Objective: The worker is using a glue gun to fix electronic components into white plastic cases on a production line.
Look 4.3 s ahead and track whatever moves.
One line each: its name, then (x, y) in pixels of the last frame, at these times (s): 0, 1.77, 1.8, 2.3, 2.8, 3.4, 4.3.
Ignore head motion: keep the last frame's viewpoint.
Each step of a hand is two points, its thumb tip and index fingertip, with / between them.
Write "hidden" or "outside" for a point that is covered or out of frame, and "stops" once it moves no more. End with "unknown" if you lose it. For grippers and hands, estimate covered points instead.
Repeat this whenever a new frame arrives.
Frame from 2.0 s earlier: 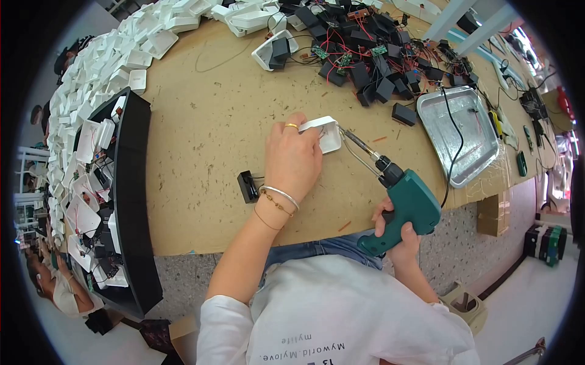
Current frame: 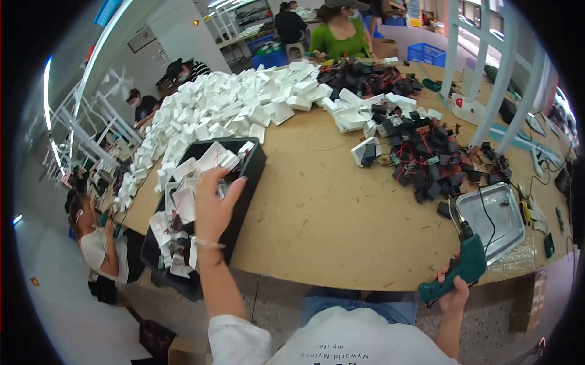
green soldering gun: (468, 261) (467, 255) (468, 256) (461, 270) (455, 267) (439, 253) (427, 248)
white plastic case: hidden (340, 138) (341, 138) (328, 167) stops
black component with wires: hidden hidden hidden hidden (349, 239) (382, 272) (375, 280)
left hand: (244, 181)/(231, 171) (343, 155)/(332, 138) (347, 156)/(339, 140) (378, 160)/(375, 148) (352, 230)/(359, 214) (379, 250)/(385, 246) (383, 261)/(390, 262)
right hand: (462, 273)/(457, 252) (459, 274)/(456, 252) (458, 276)/(456, 252) (445, 291)/(445, 261) (439, 289)/(438, 259) (408, 268)/(423, 246) (394, 266)/(405, 243)

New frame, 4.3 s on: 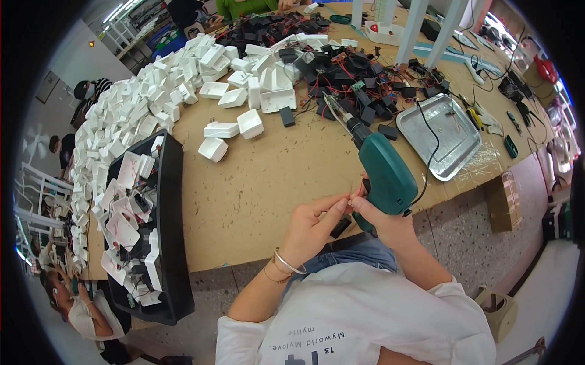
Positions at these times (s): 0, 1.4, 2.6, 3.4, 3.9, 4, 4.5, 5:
green soldering gun: (386, 175) (409, 157) (395, 213) (390, 210) (388, 210) (388, 210) (392, 214) (415, 211)
white plastic case: (212, 150) (300, 175) (323, 164) stops
black component with wires: (340, 226) (239, 184) (268, 191) stops
left hand: (341, 203)/(349, 202) (293, 178)/(294, 174) (321, 178)/(317, 180) (321, 177)/(316, 178) unknown
right hand: (355, 205)/(359, 177) (383, 173)/(390, 158) (380, 233)/(376, 215) (375, 228)/(373, 212) (372, 228)/(372, 216) (373, 227)/(372, 217) (374, 230)/(374, 221) (403, 228)/(395, 215)

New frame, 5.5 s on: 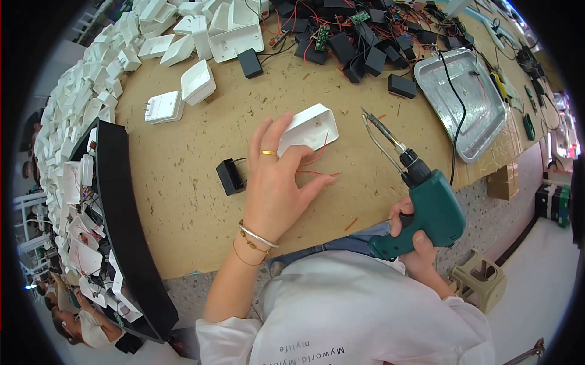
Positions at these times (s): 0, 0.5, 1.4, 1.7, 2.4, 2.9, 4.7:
green soldering gun: (435, 210) (426, 210) (422, 207) (423, 207) (423, 209) (419, 211) (406, 203)
black component with wires: (229, 176) (221, 169) (214, 175) (216, 172) (217, 170) (225, 180) (230, 179)
left hand: (320, 172)/(306, 158) (296, 154)/(283, 152) (295, 216)/(260, 181) (295, 198)/(265, 180) (280, 162)/(281, 153) (297, 158)/(296, 151) (307, 151)/(302, 149)
right hand: (421, 235)/(405, 208) (413, 237)/(396, 208) (406, 233)/(390, 204) (409, 233)/(391, 204) (410, 237)/(392, 207) (405, 240)/(387, 210) (385, 231)/(378, 203)

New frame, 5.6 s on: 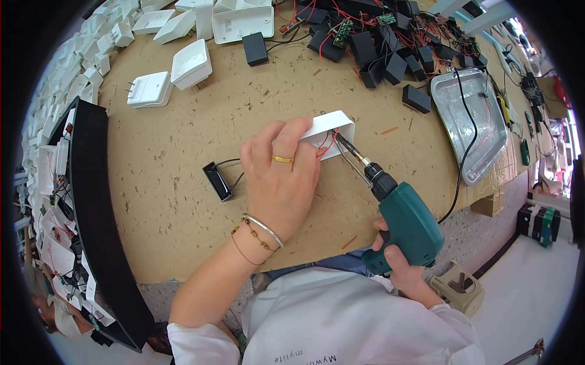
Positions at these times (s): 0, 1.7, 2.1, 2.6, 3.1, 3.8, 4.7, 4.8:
green soldering gun: (409, 223) (408, 225) (408, 225) (413, 231) (435, 220) (415, 235) (410, 221) (410, 221)
right hand: (389, 250)/(380, 225) (385, 252)/(376, 222) (382, 254)/(375, 222) (387, 258)/(379, 227) (430, 253)/(401, 217) (401, 266)/(377, 226) (391, 251)/(374, 215) (390, 251)/(374, 215)

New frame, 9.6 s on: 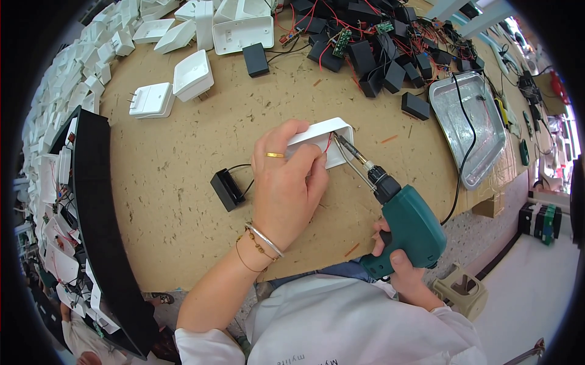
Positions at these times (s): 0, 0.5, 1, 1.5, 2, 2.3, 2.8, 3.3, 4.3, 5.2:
green soldering gun: (414, 225) (414, 227) (423, 234) (426, 232) (436, 186) (441, 183) (432, 169) (431, 178) stops
white plastic case: (320, 143) (321, 143) (319, 143) (320, 145) (319, 145) (218, 94) (31, 245) hidden hidden hidden
white plastic case: (151, 99) (151, 99) (151, 99) (151, 99) (151, 99) (151, 99) (151, 99) (162, 103) (294, 158) (294, 158)
black component with wires: (256, 59) (256, 59) (256, 59) (256, 59) (256, 59) (256, 59) (256, 59) (256, 59) (274, 57) (206, 158)
left hand: (318, 164)/(316, 158) (316, 162)/(315, 158) (316, 162)/(314, 160) (322, 169)/(313, 153) (309, 178)/(299, 124) (227, 135)/(180, 99) (50, 216)/(33, 229) (181, 124)/(163, 91) (302, 65)/(291, 43) (189, 120)/(197, 96)
right hand: (394, 255)/(380, 223) (394, 256)/(381, 224) (409, 265)/(387, 229) (413, 265)/(389, 228) (450, 203)/(409, 190) (452, 187)/(426, 169) (443, 179)/(416, 163) (443, 189)/(416, 170) (447, 186)/(415, 170) (448, 183)/(416, 169)

